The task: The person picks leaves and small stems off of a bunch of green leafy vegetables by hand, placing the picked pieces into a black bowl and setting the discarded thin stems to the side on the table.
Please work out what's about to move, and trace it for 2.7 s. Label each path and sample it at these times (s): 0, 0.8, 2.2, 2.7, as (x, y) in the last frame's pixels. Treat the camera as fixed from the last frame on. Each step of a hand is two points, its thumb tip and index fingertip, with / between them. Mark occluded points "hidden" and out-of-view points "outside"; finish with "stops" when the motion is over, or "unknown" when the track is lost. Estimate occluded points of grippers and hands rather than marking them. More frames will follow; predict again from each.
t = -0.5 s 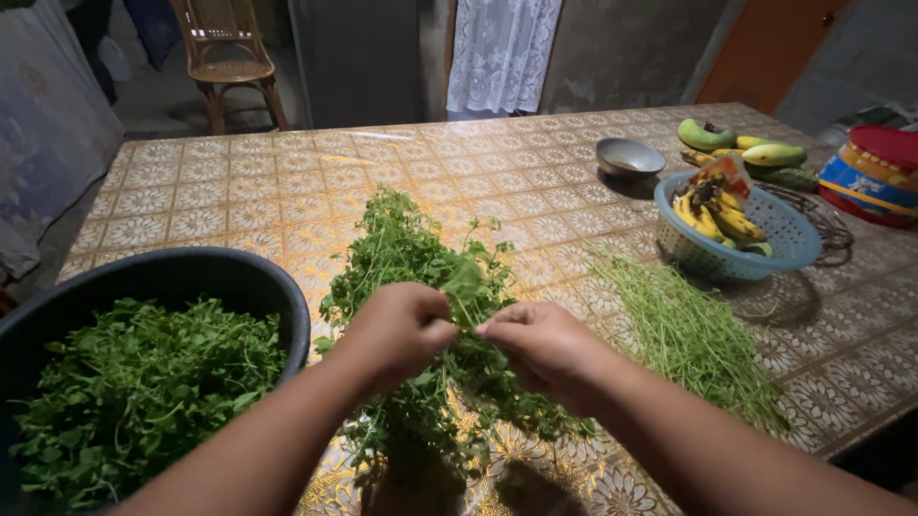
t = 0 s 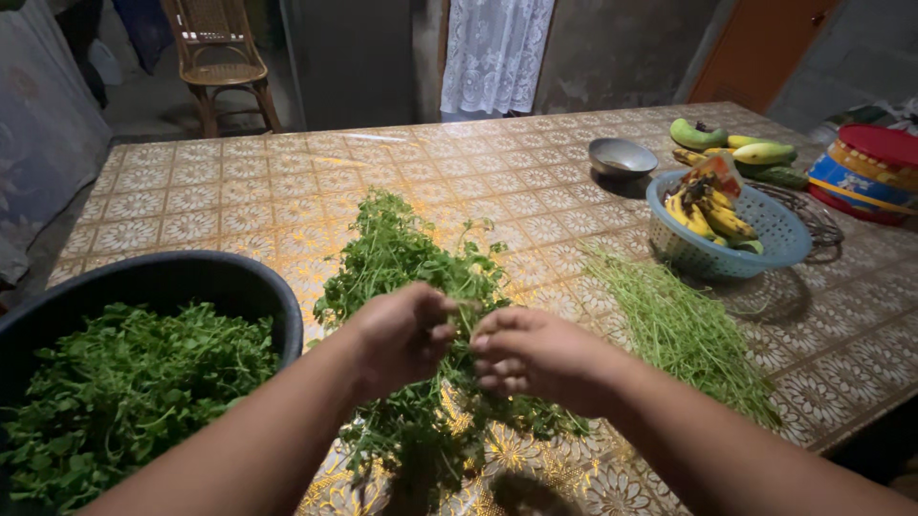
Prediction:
leafy green sprig: (468, 327) (476, 323) (461, 302) (465, 300)
left hand: (446, 298)/(456, 308) (369, 286)/(328, 276) (436, 300)/(439, 311) (451, 300)/(459, 292)
right hand: (481, 340)/(476, 344) (493, 328)/(486, 328) (481, 309)/(490, 315) (480, 307)/(482, 314)

